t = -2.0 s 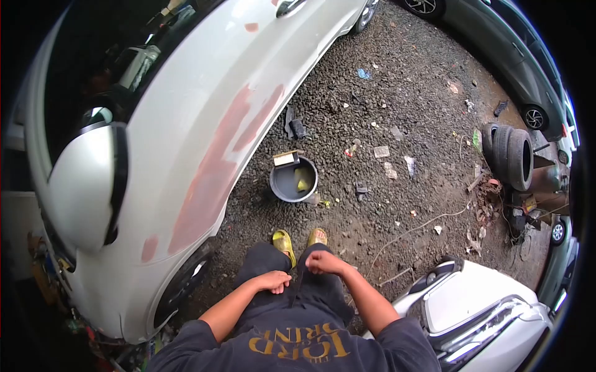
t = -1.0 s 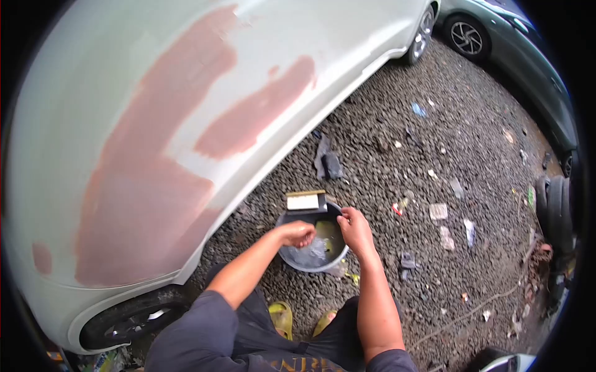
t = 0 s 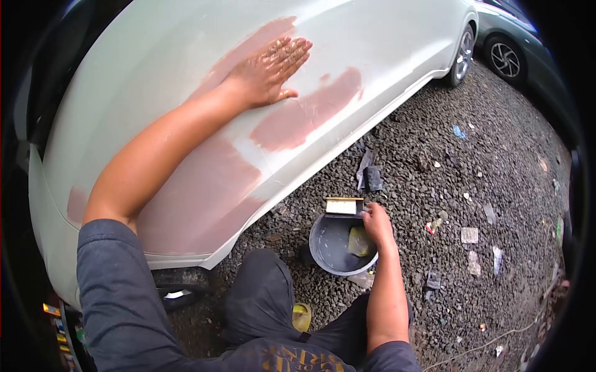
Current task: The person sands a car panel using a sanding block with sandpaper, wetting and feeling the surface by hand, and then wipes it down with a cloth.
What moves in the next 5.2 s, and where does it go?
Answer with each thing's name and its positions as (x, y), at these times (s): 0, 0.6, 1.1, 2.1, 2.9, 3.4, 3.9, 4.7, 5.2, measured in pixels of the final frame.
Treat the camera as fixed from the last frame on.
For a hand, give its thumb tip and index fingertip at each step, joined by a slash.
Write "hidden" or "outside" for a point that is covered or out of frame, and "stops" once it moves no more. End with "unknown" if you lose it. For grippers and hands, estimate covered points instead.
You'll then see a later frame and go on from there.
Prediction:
white sanding block: (342, 207) (342, 207) (342, 207) (345, 207) (341, 208) (338, 207) (339, 217) (344, 222) (349, 221)
black sandpaper sheet with yellow backing: (355, 207) (355, 207) (355, 207) (355, 208) (349, 204) (349, 203) (331, 213) (333, 232) (354, 221)
left hand: (297, 93)/(307, 52) (229, 153)/(233, 109) (179, 226)/(176, 196) (329, 208)/(337, 190) (336, 212)/(332, 202) (336, 213)/(338, 206) (333, 222)/(328, 213) (328, 215)/(334, 214) (343, 235)/(341, 214)
right hand: (364, 213)/(369, 205) (367, 206)/(378, 209) (364, 208)/(375, 210) (369, 208)/(382, 200) (355, 228)/(365, 224) (344, 241)/(355, 232) (334, 223)/(342, 217) (334, 226)/(348, 216) (349, 218)/(346, 213)

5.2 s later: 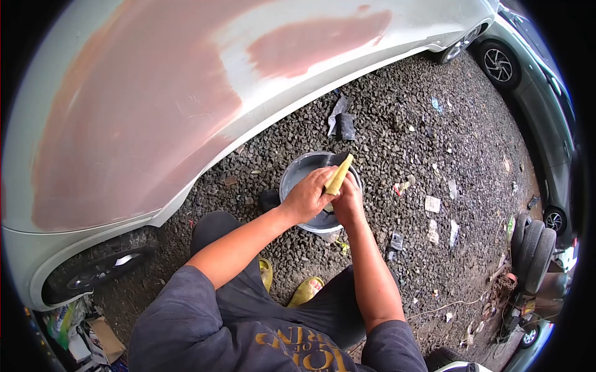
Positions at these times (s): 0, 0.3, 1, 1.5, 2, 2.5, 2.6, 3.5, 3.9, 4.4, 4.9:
white sanding block: (332, 174) (335, 174) (329, 172) (316, 173) (362, 163) (385, 168) (388, 169) (372, 166) (385, 168) (401, 192) (405, 163)
black sandpaper sheet with yellow backing: (339, 175) (319, 170) (322, 169) (325, 174) (363, 165) (385, 168) (388, 169) (372, 166) (383, 167) (397, 192) (405, 163)
yellow cloth: (343, 198) (343, 198) (343, 198) (343, 198) (343, 198) (337, 207) (345, 204) (386, 170) (442, 33) (423, 67) (463, 173)
left hand: (338, 195)/(337, 169) (309, 156)/(322, 150) (318, 166)/(327, 161) (313, 162)/(319, 160) (324, 174)/(325, 169) (333, 209)/(330, 207) (332, 193)/(330, 196) (354, 160)/(348, 153) (358, 26)/(371, 9) (388, 45)/(388, 45) (406, 137)/(401, 133)
right hand: (341, 173)/(336, 166) (326, 180)/(350, 164) (318, 182)/(341, 163) (334, 170)/(332, 162) (357, 170)/(376, 160) (384, 172)/(392, 166) (387, 172)/(391, 166) (370, 168)/(374, 170) (384, 172)/(392, 166) (397, 192)/(409, 185) (421, 165)/(404, 147)

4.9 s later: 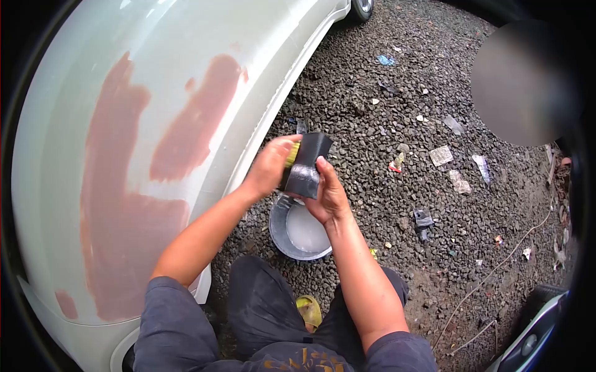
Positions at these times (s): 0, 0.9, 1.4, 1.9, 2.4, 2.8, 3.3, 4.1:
white sanding block: (306, 166) (347, 184) (320, 180) (313, 173) (299, 181) (323, 176) (271, 148) (216, 89)
black sandpaper sheet with yellow backing: (306, 166) (347, 184) (320, 180) (313, 173) (299, 181) (323, 176) (271, 148) (215, 89)
yellow cloth: (292, 154) (327, 178) (292, 184) (286, 177) (281, 196) (307, 246) (119, 39) outside
left hand: (290, 144)/(298, 138) (247, 81)/(245, 49) (228, 114)/(224, 80) (209, 164)/(202, 129) (282, 182)/(284, 180) (312, 237)/(312, 235) (155, 29)/(153, 24) (125, 4)/outside
right hand: (320, 156)/(302, 151) (350, 178)/(345, 170) (320, 172)/(319, 168) (312, 167)/(311, 164) (308, 167)/(295, 173) (320, 171)/(323, 179) (265, 145)/(276, 136) (207, 90)/(226, 80)

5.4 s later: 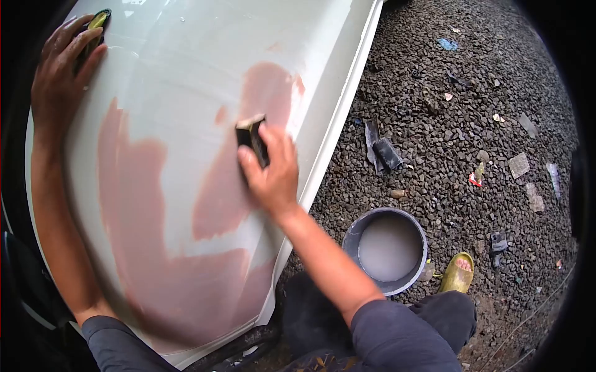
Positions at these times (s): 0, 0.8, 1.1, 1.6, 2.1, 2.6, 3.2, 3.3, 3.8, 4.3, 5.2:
white sanding block: (251, 139) (264, 110) (248, 148) (285, 85) (284, 90) (252, 141) (281, 60) (263, 87) (237, 132) (262, 91) (282, 73)
black sandpaper sheet with yellow backing: (251, 143) (264, 110) (248, 151) (285, 85) (284, 90) (252, 144) (281, 60) (263, 89) (237, 135) (262, 93) (282, 73)
yellow cloth: (96, 26) (97, 26) (98, 25) (99, 24) (99, 24) (99, 24) (100, 22) (100, 22) (97, 26) (102, 29) (108, 28)
left hand: (92, 46)/(93, 26) (94, 47)/(94, 28) (93, 47)/(94, 26) (92, 47)/(92, 29) (91, 48)/(92, 28) (93, 47)/(93, 28) (95, 47)/(97, 27) (94, 45)/(97, 26) (95, 51)/(89, 43) (100, 52)/(98, 43) (105, 50)/(103, 40)
right hand: (245, 150)/(264, 128) (255, 115)/(273, 95) (239, 162)/(257, 134) (276, 82)/(293, 73) (275, 91)/(294, 83) (242, 154)/(262, 127) (272, 64)/(290, 51) (254, 100)/(273, 79) (231, 146)/(248, 114) (256, 101)/(275, 77) (272, 78)/(290, 65)

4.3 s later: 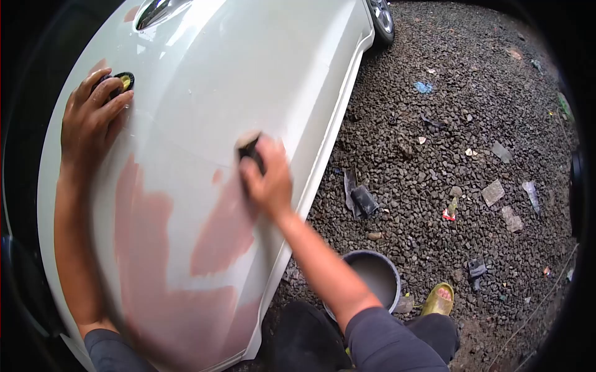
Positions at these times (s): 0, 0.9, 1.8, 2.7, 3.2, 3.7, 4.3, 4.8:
white sanding block: (250, 155) (267, 139) (259, 148) (233, 197) (247, 161) (262, 142) (240, 191) (270, 143)
black sandpaper sheet with yellow backing: (250, 157) (267, 139) (259, 148) (233, 200) (246, 162) (262, 142) (240, 194) (270, 143)
yellow cloth: (122, 84) (127, 85) (129, 85) (131, 82) (152, 60) (154, 76) (156, 67) (157, 68)
left hand: (120, 106)/(119, 97) (124, 105)/(123, 95) (125, 105)/(125, 95) (128, 105)/(135, 87) (143, 75)/(145, 65) (148, 78)/(149, 71) (152, 78)/(153, 70) (152, 77)/(154, 68)
right hand: (245, 164)/(261, 143) (259, 144)/(273, 132) (254, 150)/(268, 137) (229, 203)/(244, 181) (241, 171)/(255, 152) (256, 143)/(273, 129) (234, 201)/(250, 183) (266, 140)/(280, 131)

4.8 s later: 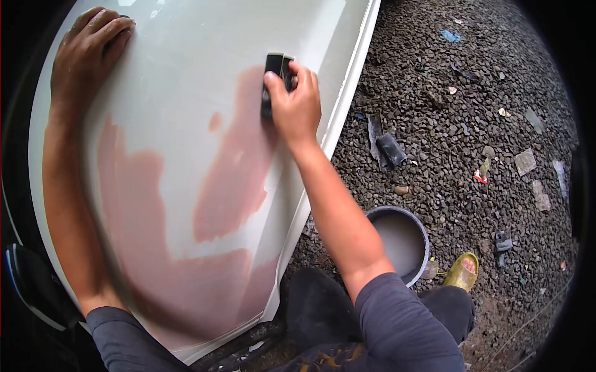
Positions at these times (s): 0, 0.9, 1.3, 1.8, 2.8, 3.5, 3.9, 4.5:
white sanding block: (277, 79) (257, 132) (260, 139) (256, 155) (270, 77) (267, 71) (265, 68) (236, 129)
black sandpaper sheet with yellow backing: (277, 79) (257, 132) (260, 139) (256, 155) (270, 77) (267, 71) (265, 68) (236, 132)
right hand: (272, 75)/(291, 65) (248, 133)/(269, 115) (249, 141)/(271, 123) (247, 156)/(269, 138) (261, 78)/(280, 65) (256, 77)/(276, 62) (255, 72)/(274, 59) (229, 144)/(246, 113)

